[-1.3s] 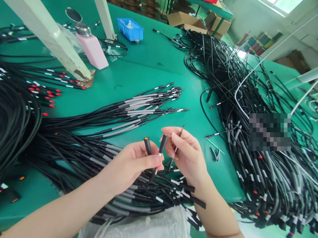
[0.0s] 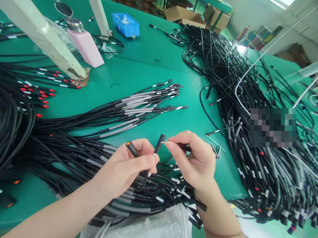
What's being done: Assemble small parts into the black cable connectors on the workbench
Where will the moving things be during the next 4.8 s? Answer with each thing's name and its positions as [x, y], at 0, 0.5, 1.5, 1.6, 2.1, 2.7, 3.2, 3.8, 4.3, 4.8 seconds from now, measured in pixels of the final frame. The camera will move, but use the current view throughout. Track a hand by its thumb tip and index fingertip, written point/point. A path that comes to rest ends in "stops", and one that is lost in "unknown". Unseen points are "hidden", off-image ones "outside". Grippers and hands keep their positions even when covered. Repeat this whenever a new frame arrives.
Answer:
black cable connector with orange tip: [133, 149] [131, 149] [132, 150] [131, 149] [131, 150] [129, 152] [128, 152] [126, 150] stops
right hand: [169, 141]/[169, 147] [169, 141]/[171, 147] [172, 140]/[173, 147] [170, 141]/[172, 148] [172, 139]/[175, 145] [167, 140]/[172, 150] [172, 138]/[174, 146] [169, 139]/[176, 147] [170, 137]/[176, 145] [164, 146]/[167, 153]

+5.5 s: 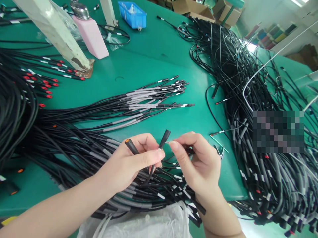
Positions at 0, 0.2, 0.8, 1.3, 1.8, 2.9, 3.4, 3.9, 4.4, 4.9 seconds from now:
black cable connector with orange tip: [131, 146] [131, 148] [137, 152] [135, 151] [134, 151] [134, 151] [134, 150] stops
black cable connector with orange tip: [164, 139] [166, 141] [170, 149] [166, 146] [165, 146] [165, 147] [164, 144] stops
small pointed metal tool: [182, 146] [182, 146] [188, 141] [185, 140] [185, 143] [186, 143] [181, 147] [181, 152] [181, 153] [180, 151]
left hand: [173, 159]/[154, 158] [173, 159]/[153, 159] [178, 169]/[164, 175] [172, 167]/[152, 169] [173, 165]/[151, 169] [173, 164]/[150, 169] [174, 165]/[150, 167] [176, 164]/[150, 165] [173, 164]/[150, 166] [172, 162]/[149, 165]
right hand: [170, 144]/[173, 151] [170, 145]/[174, 152] [178, 142]/[177, 132] [174, 139]/[177, 142] [173, 142]/[176, 148] [172, 143]/[176, 148] [169, 147]/[173, 153] [167, 149]/[171, 155] [164, 151]/[169, 158] [168, 147]/[172, 153]

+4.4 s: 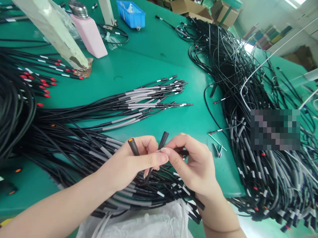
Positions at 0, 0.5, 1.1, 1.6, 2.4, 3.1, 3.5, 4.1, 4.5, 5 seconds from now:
black cable connector with orange tip: [133, 147] [134, 146] [136, 149] [161, 146] [164, 141] [165, 142] [169, 146] [166, 143] [168, 147] [168, 146]
small pointed metal tool: [180, 151] [179, 148] [181, 143] [195, 134] [185, 138] [185, 142] [184, 140] [186, 138] [190, 145] [191, 145]
left hand: [173, 161]/[149, 163] [171, 159]/[149, 162] [175, 164]/[151, 166] [178, 167]/[166, 164] [174, 160]/[153, 167] [172, 162]/[152, 169] [174, 163]/[160, 174] [164, 150]/[160, 164] [164, 153]/[159, 167] [163, 153]/[159, 167]
right hand: [164, 149]/[169, 156] [167, 145]/[171, 151] [171, 139]/[174, 145] [199, 123]/[196, 130] [175, 136]/[177, 140] [171, 141]/[175, 147] [173, 147]/[181, 130] [180, 138]/[172, 133] [171, 147]/[169, 144] [172, 149]/[171, 143]

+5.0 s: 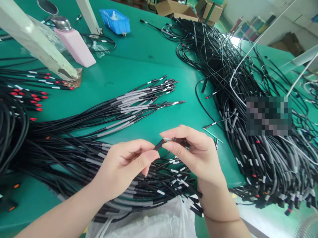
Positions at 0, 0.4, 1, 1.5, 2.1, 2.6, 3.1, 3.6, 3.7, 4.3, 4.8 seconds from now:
small pointed metal tool: [179, 141] [179, 144] [180, 146] [180, 145] [181, 148] [178, 144] [181, 148] [180, 145] [179, 143] [181, 146] [180, 144]
left hand: [156, 152]/[153, 165] [157, 152]/[149, 172] [157, 152]/[151, 170] [157, 154]/[150, 169] [157, 154]/[151, 168] [156, 154]/[149, 164] [157, 153]/[152, 168] [156, 152]/[158, 165] [156, 153]/[158, 165] [156, 153]/[157, 167] [158, 153]/[152, 166]
right hand: [162, 146]/[159, 141] [162, 147]/[158, 145] [161, 149]/[158, 148] [162, 148]/[158, 147] [162, 148]/[157, 148] [159, 148]/[157, 145] [162, 151]/[159, 150] [160, 151]/[159, 148] [160, 151]/[158, 146] stops

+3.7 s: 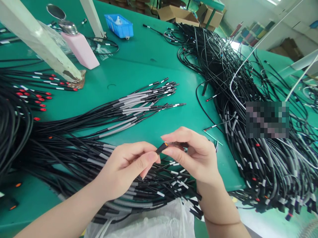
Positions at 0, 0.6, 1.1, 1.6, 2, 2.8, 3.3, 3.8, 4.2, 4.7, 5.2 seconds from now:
small pointed metal tool: [180, 144] [182, 147] [181, 145] [181, 145] [185, 149] [181, 144] stops
left hand: [157, 154]/[159, 166] [158, 154]/[158, 168] [159, 154]/[153, 167] [162, 153]/[156, 166] [160, 148]/[155, 172] [161, 151]/[154, 168] [158, 152]/[154, 169] [159, 150]/[155, 170] stops
right hand: [162, 152]/[160, 147] [163, 152]/[160, 148] [162, 150]/[161, 146] [162, 151]/[160, 146] [163, 154]/[162, 153] [163, 152]/[161, 146] [163, 153]/[161, 148] [163, 152]/[161, 147] [163, 152]/[160, 147] [160, 153]/[159, 144] [162, 154]/[160, 146]

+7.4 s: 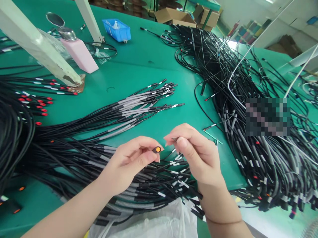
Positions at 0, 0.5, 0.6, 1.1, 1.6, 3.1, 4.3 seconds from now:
small pointed metal tool: [176, 139] [185, 152] [185, 154] [185, 156] [176, 146] [176, 149] [177, 142]
left hand: [158, 152]/[162, 152] [157, 155]/[161, 150] [157, 155]/[162, 151] [155, 150]/[166, 155] [156, 149]/[165, 156] [159, 153]/[158, 164] [157, 147]/[155, 157]
right hand: [177, 142]/[165, 144] [166, 156]/[158, 147] [164, 156]/[156, 149] [164, 151]/[156, 150] [160, 152]/[156, 147] [160, 153]/[153, 149] [164, 149]/[163, 140]

